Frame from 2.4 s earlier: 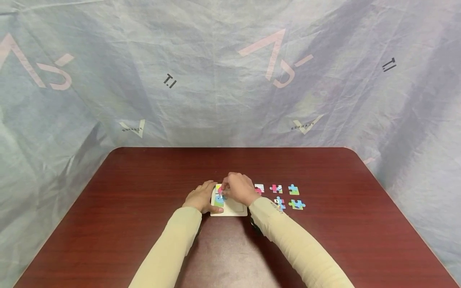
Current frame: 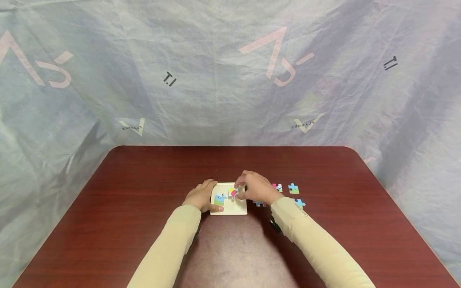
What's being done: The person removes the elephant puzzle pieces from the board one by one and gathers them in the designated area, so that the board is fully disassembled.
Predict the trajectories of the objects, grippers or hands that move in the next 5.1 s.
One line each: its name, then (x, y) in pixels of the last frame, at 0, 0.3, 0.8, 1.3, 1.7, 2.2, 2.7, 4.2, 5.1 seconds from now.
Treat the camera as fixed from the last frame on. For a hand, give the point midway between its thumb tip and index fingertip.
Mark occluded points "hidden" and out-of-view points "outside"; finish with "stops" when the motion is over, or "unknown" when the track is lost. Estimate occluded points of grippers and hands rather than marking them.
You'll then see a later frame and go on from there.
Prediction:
yellow and pink puzzle piece: (233, 193) (240, 192) (252, 197) (262, 209) (263, 216) stops
right hand: (238, 195) (245, 193) (257, 199) (268, 210) (269, 217) (268, 217) (263, 199) (229, 194) (225, 199)

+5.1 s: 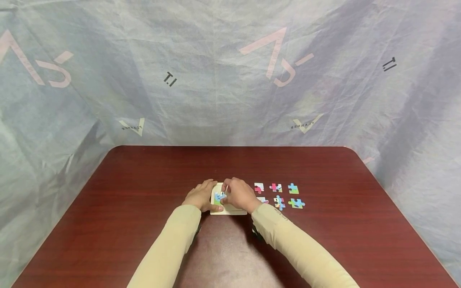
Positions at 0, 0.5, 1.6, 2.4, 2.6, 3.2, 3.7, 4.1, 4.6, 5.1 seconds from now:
light blue puzzle piece: (220, 196) (220, 197) (224, 194) (226, 195) (226, 194) (227, 194) (231, 192) (239, 191) (252, 194) (267, 200)
right hand: (225, 198) (224, 199) (230, 194) (232, 196) (231, 196) (231, 197) (235, 194) (244, 193) (256, 196) (271, 201)

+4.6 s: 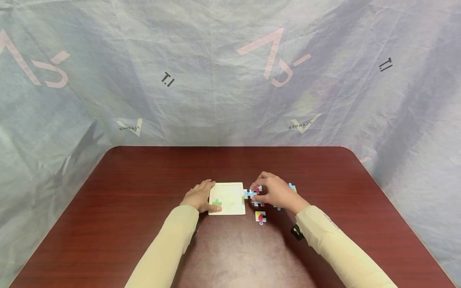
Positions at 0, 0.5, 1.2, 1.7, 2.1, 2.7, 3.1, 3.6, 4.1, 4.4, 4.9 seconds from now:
light blue puzzle piece: (250, 194) (265, 200) (279, 211) (282, 219) stops
right hand: (254, 196) (269, 200) (282, 213) (285, 220) (284, 217) (274, 200) (260, 196) (243, 197) (228, 202) (222, 202) (220, 204)

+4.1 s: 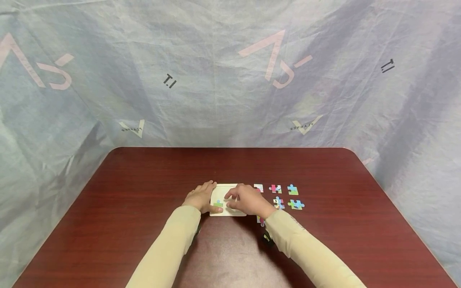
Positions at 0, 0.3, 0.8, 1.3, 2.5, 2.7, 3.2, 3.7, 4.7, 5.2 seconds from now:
green corner puzzle piece: (218, 205) (218, 205) (218, 205) (224, 204) (232, 200) (236, 199) (253, 197) (272, 200) (298, 217) (299, 219)
right hand: (229, 203) (224, 203) (222, 205) (229, 200) (238, 203) (242, 201) (258, 200) (278, 203) (304, 219) (304, 222)

